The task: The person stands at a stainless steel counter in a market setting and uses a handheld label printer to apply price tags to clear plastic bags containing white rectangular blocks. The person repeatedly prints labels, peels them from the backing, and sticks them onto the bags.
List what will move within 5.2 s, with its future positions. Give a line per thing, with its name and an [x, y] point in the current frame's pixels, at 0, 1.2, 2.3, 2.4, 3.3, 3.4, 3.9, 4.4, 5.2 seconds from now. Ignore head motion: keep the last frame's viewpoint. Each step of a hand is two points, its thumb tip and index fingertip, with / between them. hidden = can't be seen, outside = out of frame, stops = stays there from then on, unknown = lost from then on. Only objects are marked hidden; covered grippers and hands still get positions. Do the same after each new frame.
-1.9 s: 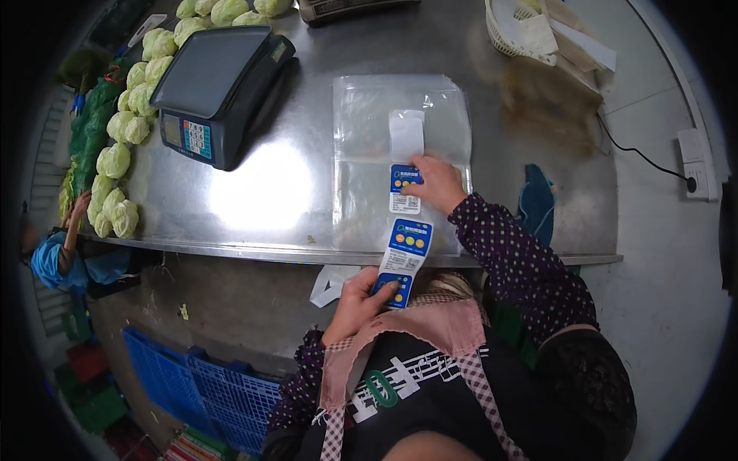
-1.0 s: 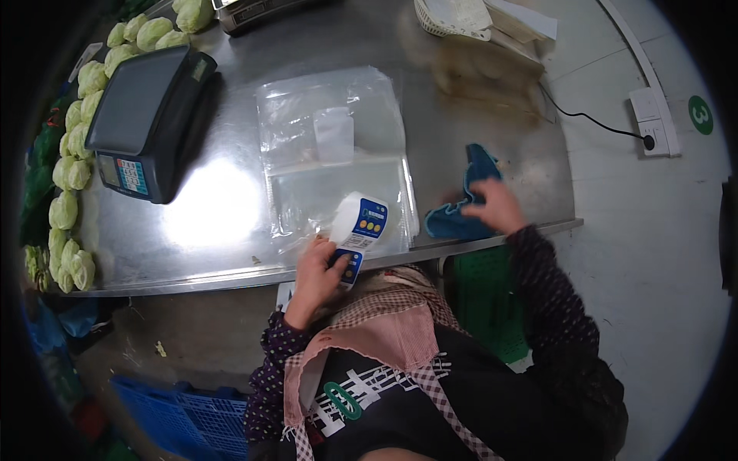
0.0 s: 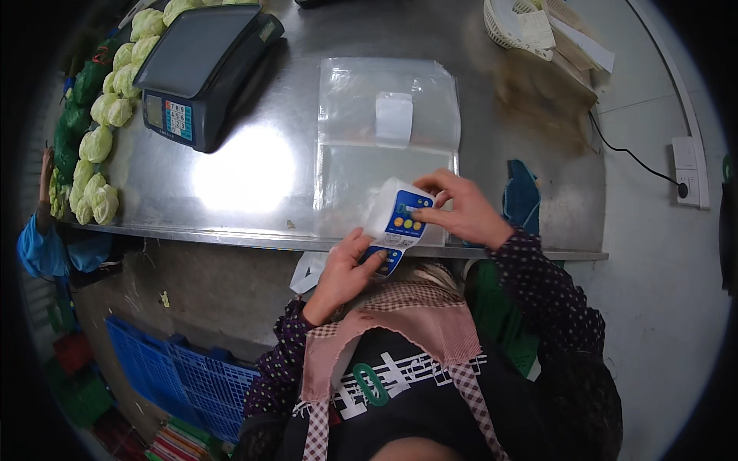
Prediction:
strip of blue labels: [395, 227] [324, 249] [393, 238] [381, 249] [396, 222] [393, 219] [380, 245] [391, 261] [386, 219]
blue and white label: [405, 219] [395, 168] [394, 110] [394, 110] hidden hidden hidden hidden hidden
blue and white label: hidden hidden [384, 152] [389, 149] [393, 122] [393, 122] [393, 122] [393, 122] hidden
blue and white label: hidden hidden hidden hidden hidden hidden [396, 183] [391, 179] [397, 122]
left hand: [383, 256]/[382, 242] [308, 277]/[316, 257] [385, 263]/[381, 268] [378, 272]/[371, 276] [382, 240]/[377, 237] [380, 238]/[374, 235] [380, 250]/[376, 246] [382, 274]/[381, 263] [380, 237]/[373, 238]
right hand: [419, 213]/[416, 190] [398, 199]/[404, 194] [402, 145]/[404, 138] [405, 144]/[409, 131] [418, 111]/[422, 110] [422, 127]/[424, 117] [398, 171]/[400, 161] [390, 179]/[395, 155] [399, 186]/[402, 178]

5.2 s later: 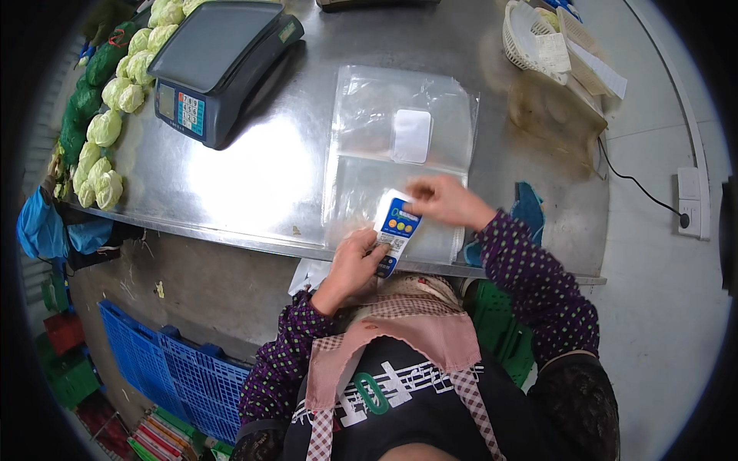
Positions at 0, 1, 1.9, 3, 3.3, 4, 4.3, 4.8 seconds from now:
strip of blue labels: [393, 233] [384, 264] [420, 271] [396, 267] [424, 264] [393, 244] [391, 263] [421, 258]
blue and white label: [398, 226] [384, 264] [404, 192] [417, 133] [417, 133] hidden hidden hidden
blue and white label: hidden hidden hidden [403, 191] [407, 188] [416, 135] stops
blue and white label: hidden hidden hidden hidden hidden [397, 235] [409, 186] [406, 186]
left hand: [386, 250]/[378, 250] [384, 252]/[374, 260] [404, 288]/[399, 279] [388, 279]/[385, 271] [404, 282]/[402, 271] [395, 241]/[386, 238] [386, 276]/[382, 270] [401, 280]/[397, 270]
right hand: [409, 201]/[412, 193] [395, 249]/[391, 242] [399, 212]/[407, 208] [403, 190]/[415, 168] [401, 212]/[407, 209] [401, 232]/[407, 222] [410, 174]/[422, 163] [405, 208]/[411, 206]

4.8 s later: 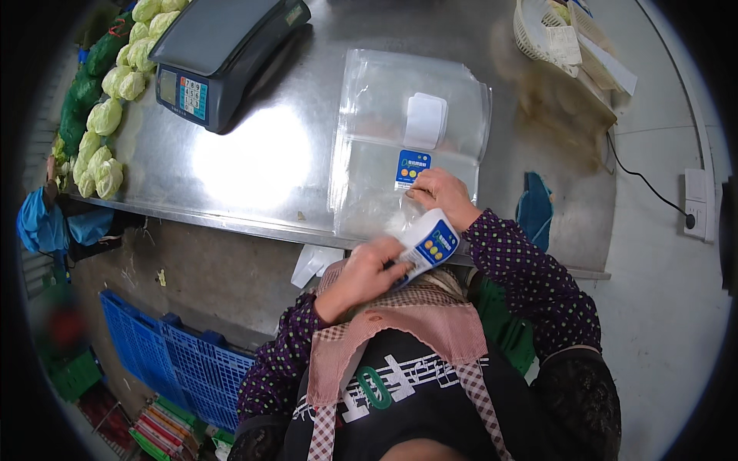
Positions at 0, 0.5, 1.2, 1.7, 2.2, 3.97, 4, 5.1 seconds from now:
strip of blue labels: [427, 245] [401, 220] [406, 260] [404, 225] [402, 226] [393, 257] [396, 258] [409, 214]
blue and white label: [412, 172] [423, 120] [423, 120] hidden hidden hidden hidden hidden
blue and white label: hidden [407, 213] [406, 174] [416, 132] [423, 115] hidden hidden hidden
blue and white label: hidden hidden hidden hidden hidden [418, 168] [412, 175] [425, 119]
left hand: [406, 268]/[401, 258] [394, 235]/[387, 232] [395, 275]/[390, 269] [396, 240]/[388, 237] [398, 222]/[388, 215] [388, 267]/[385, 264] [388, 270]/[385, 266] [397, 227]/[392, 219]
right hand: [410, 194]/[416, 193] [419, 193]/[417, 184] [405, 175]/[420, 151] [437, 139]/[434, 138] [410, 212]/[408, 202] [409, 169]/[420, 154] [406, 166]/[419, 150] [417, 205]/[415, 193]

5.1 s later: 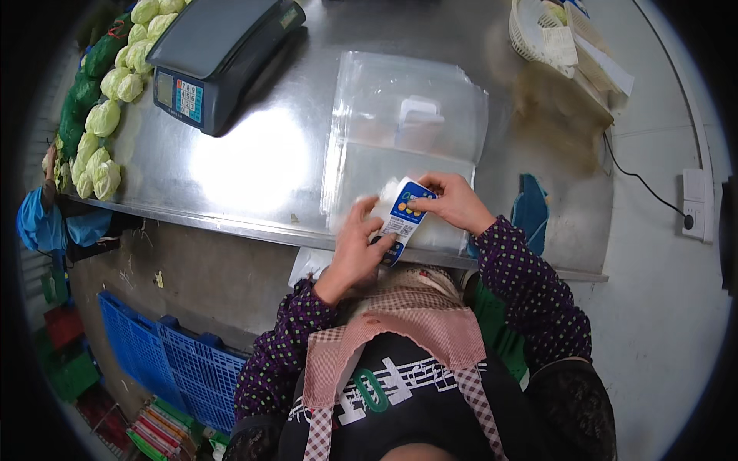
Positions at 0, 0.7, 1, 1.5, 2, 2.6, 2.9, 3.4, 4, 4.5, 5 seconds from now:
strip of blue labels: [402, 219] [391, 259] [417, 245] [393, 221] [392, 261] [412, 236] [396, 226] [385, 248] [422, 264] [411, 231] [401, 227]
blue and white label: [407, 211] [403, 184] [403, 178] [415, 127] [415, 127] [415, 127] hidden hidden hidden hidden hidden
blue and white label: hidden hidden hidden [398, 214] [404, 183] [406, 175] [415, 126] [415, 126] [415, 126] hidden hidden
blue and white label: hidden hidden hidden hidden hidden hidden hidden [413, 173] [407, 177] [414, 145] [418, 131]
left hand: [390, 232]/[385, 224] [383, 272]/[381, 259] [396, 262]/[394, 255] [386, 230]/[380, 224] [386, 272]/[383, 263] [398, 251]/[389, 246] [391, 235]/[378, 238] [384, 260]/[381, 256] [406, 286]/[402, 273] [394, 247]/[386, 243] [395, 234]/[389, 225]
right hand: [410, 210]/[408, 198] [402, 185]/[418, 158] [404, 197]/[412, 194] [409, 206]/[409, 199] [404, 175]/[412, 160] [405, 194]/[409, 195] [425, 152]/[429, 145] [419, 165]/[422, 155] [403, 200]/[408, 195] [416, 153]/[421, 155] [408, 213]/[408, 205]

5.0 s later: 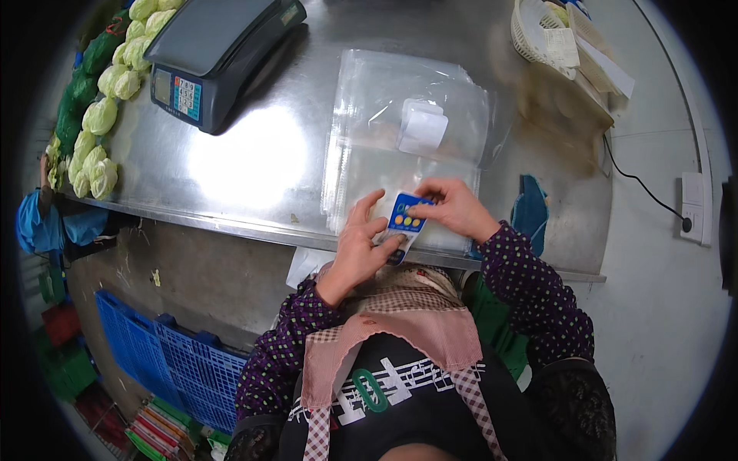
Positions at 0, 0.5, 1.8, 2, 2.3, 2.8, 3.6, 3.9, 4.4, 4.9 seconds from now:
strip of blue labels: [404, 226] [401, 260] [408, 229] [389, 228] [291, 246] [257, 263] [233, 193] [266, 202] hidden hidden
blue and white label: [406, 220] [407, 184] [419, 129] [416, 129] [416, 129] [416, 129] hidden hidden hidden hidden
left hand: [397, 232]/[391, 223] [396, 271]/[391, 265] [397, 243]/[387, 241] [379, 243]/[375, 238] [295, 216]/[300, 218] [252, 237]/[258, 246] [228, 185]/[204, 191] [361, 194]/[361, 154] [379, 215]/[403, 181] [359, 216]/[402, 171]
right hand: [411, 211]/[411, 203] [405, 180]/[418, 162] [399, 166]/[402, 156] [394, 205]/[395, 196] [298, 209]/[302, 194] [285, 195]/[290, 184] [459, 210]/[475, 199] [444, 217]/[464, 208] [391, 266]/[400, 266] [388, 229]/[392, 227]

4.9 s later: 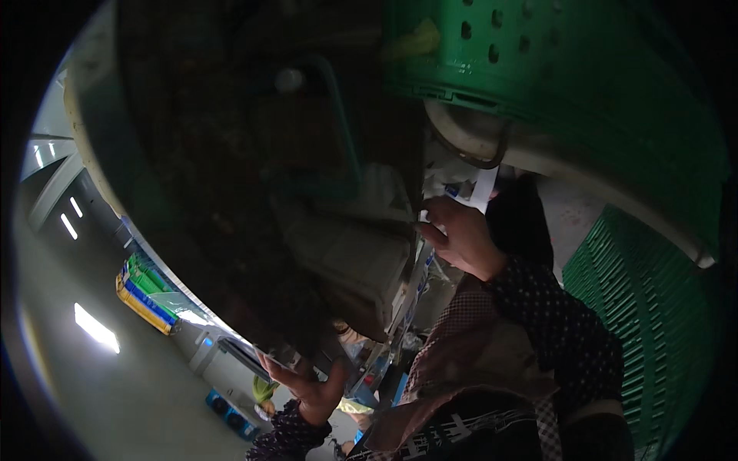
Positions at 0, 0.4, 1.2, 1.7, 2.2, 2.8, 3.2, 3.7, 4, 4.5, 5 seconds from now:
pack of clear plastic bags: hidden hidden hidden hidden [305, 143] [328, 166] [287, 223] [287, 231] [276, 248] outside [156, 432]
drink bottle with white cap: [295, 81] [295, 81] [295, 81] [295, 68] [299, 90] [321, 133] [328, 133] [328, 133] [328, 133] hidden hidden
small teal plastic basket: [302, 129] [302, 129] [302, 129] [297, 114] [315, 120] [316, 145] [313, 153] [313, 153] [313, 153] hidden hidden
left hand: [336, 365]/[265, 348] [346, 391]/[269, 379] [352, 384]/[290, 363] [357, 374]/[296, 355] [358, 362]/[299, 342] [358, 358]/[304, 335] [359, 358]/[306, 334] [357, 354]/[307, 331] [353, 366]/[296, 343] [378, 390]/[301, 377] [187, 430]/[198, 407]
right hand: [422, 230]/[426, 214] [330, 223]/[326, 211] [268, 102]/[273, 95] [255, 101]/[259, 96] [253, 150]/[253, 144] [288, 157]/[287, 151] [278, 201]/[275, 187] [285, 206]/[284, 197] [292, 263]/[277, 232] unknown

